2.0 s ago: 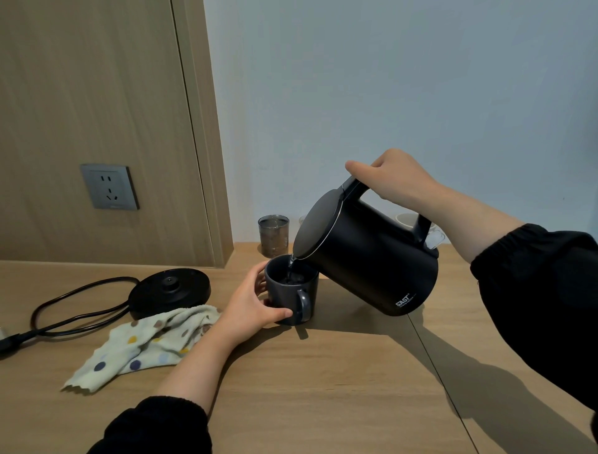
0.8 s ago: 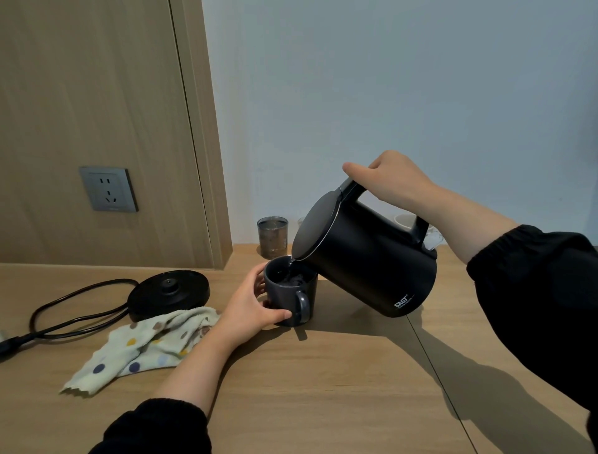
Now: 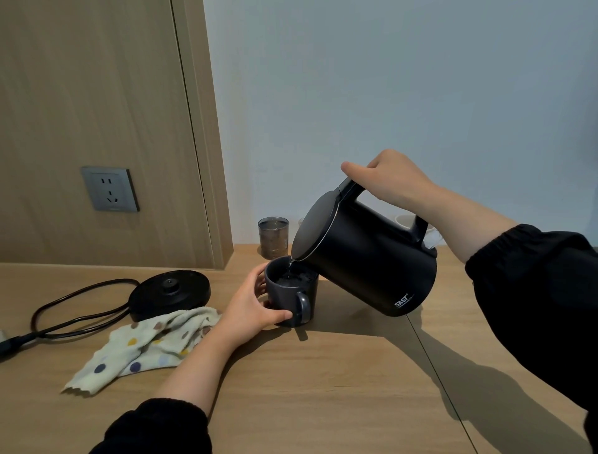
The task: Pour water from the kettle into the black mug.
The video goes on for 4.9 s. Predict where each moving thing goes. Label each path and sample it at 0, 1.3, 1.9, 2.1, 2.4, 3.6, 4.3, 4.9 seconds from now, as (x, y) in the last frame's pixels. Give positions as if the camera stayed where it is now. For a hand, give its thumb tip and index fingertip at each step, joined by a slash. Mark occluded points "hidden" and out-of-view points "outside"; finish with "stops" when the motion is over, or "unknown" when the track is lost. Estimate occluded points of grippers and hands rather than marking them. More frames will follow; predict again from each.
black electric kettle: (364, 252) (365, 251) (365, 252) (365, 251) (364, 251) (366, 258) (387, 270) (394, 273)
left hand: (292, 315)/(276, 263) (291, 314)/(276, 263) (292, 315)/(276, 264) (293, 314)/(276, 263) (292, 314)/(276, 264) (293, 314)/(275, 263) (299, 305)/(277, 262) (303, 304)/(283, 258)
right hand: (345, 167)/(384, 169) (343, 166)/(382, 169) (343, 165)/(382, 171) (343, 165)/(381, 171) (343, 165)/(382, 170) (360, 171)/(397, 179) (452, 204)/(465, 230) (467, 216)/(466, 244)

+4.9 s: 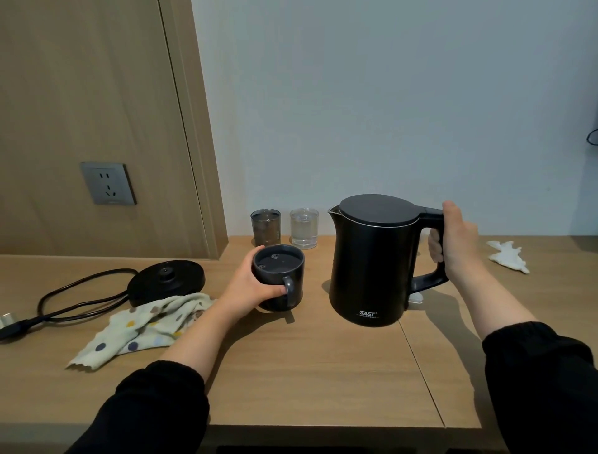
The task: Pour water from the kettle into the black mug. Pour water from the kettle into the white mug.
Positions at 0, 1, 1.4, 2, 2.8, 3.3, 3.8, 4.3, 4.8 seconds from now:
black electric kettle: (376, 259) (418, 248) (428, 243) (428, 242) (430, 242) (486, 242) stops
black mug: (278, 277) (324, 257) (339, 244) (339, 233) stops
white mug: (381, 212) (381, 212) (381, 212) (381, 212) (381, 212) (381, 212) (381, 212) (448, 212) (465, 224)
left hand: (290, 289)/(272, 247) (343, 260)/(318, 228) (362, 246)/(331, 220) (364, 232)/(332, 213) (367, 233)/(332, 219) (423, 242)/(396, 214) (428, 221)/(379, 200) (423, 223)/(384, 216) (422, 232)/(384, 213)
right hand: (444, 204)/(442, 231) (490, 202)/(497, 228) (503, 200)/(504, 228) (504, 200)/(502, 232) (510, 198)/(492, 231) (578, 204)/(567, 237) (576, 208)/(571, 240) (578, 206)/(569, 240) (573, 206)/(566, 236)

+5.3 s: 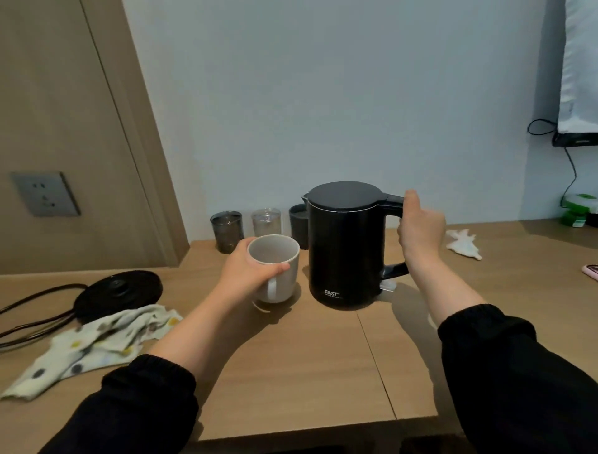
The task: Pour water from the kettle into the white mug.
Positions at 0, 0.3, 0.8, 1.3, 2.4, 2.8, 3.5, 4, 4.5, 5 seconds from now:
black electric kettle: (347, 244) (297, 246) (291, 239) (290, 237) (293, 243) (296, 243) (296, 239) stops
white mug: (275, 268) (236, 283) (232, 278) (232, 280) stops
left hand: (287, 263)/(262, 236) (248, 281)/(229, 252) (231, 278)/(207, 249) (236, 287)/(218, 251) stops
right hand: (406, 192)/(410, 221) (346, 183)/(360, 211) (317, 164)/(344, 186) (298, 158)/(327, 170) (286, 164)/(316, 179) (283, 162)/(314, 169) (274, 159)/(304, 158) (271, 159)/(301, 158) stops

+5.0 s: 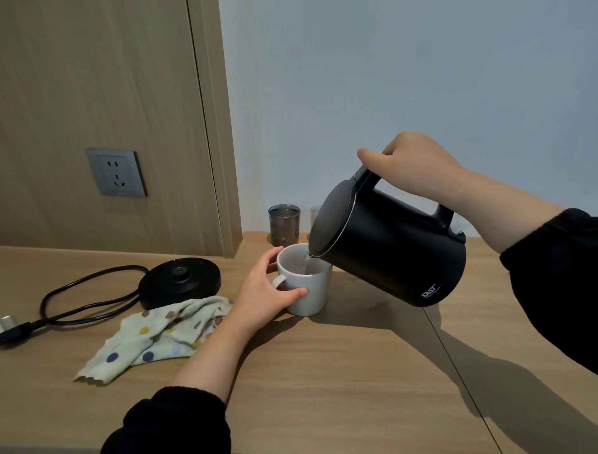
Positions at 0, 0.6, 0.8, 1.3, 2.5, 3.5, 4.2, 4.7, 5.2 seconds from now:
black electric kettle: (388, 242) (386, 240) (383, 238) (383, 238) (382, 238) (381, 236) stops
right hand: (363, 153)/(404, 154) (360, 151)/(400, 151) (357, 152)/(397, 151) (357, 152)/(398, 151) (352, 151)/(392, 150) (347, 150)/(386, 150) (342, 152)/(381, 155) (340, 151)/(379, 152) (340, 149)/(377, 149)

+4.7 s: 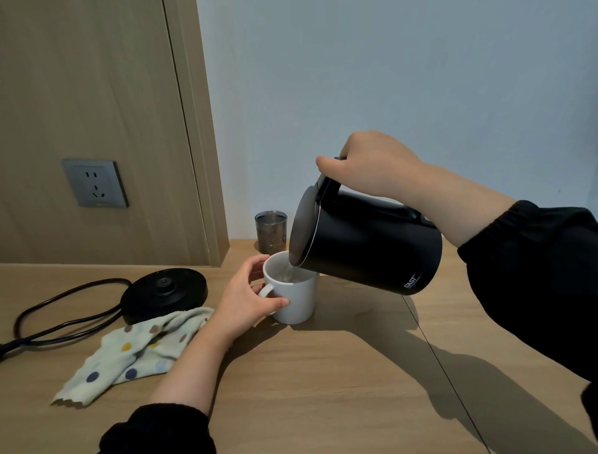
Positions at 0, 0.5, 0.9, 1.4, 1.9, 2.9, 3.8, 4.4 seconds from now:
right hand: (323, 158)/(360, 158) (323, 155)/(359, 155) (320, 154)/(356, 154) (318, 155)/(353, 155) (314, 153)/(350, 154) (311, 155)/(347, 153) stops

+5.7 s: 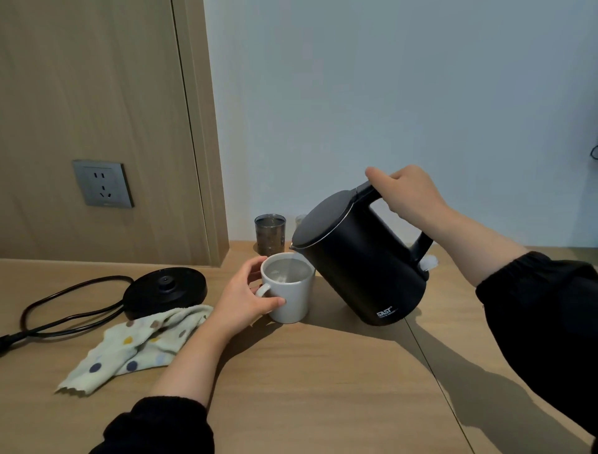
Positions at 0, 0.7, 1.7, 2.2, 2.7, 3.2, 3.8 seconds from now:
black electric kettle: (362, 256) (372, 272) (371, 273) (371, 274) (404, 267) (471, 259) (488, 246)
white mug: (288, 287) (288, 288) (291, 290) (289, 289) (310, 286) (373, 273) (405, 255)
left hand: (286, 299)/(272, 258) (261, 265)/(264, 276) (281, 276)/(276, 302) (277, 275)/(277, 289) (296, 271)/(296, 284) (361, 257)/(362, 269) (399, 246)/(394, 252)
right hand: (369, 175)/(400, 187) (440, 218)/(449, 248) (441, 220)/(447, 250) (443, 223)/(450, 253) (478, 218)/(486, 247) (552, 224)/(551, 253) (566, 214)/(558, 248)

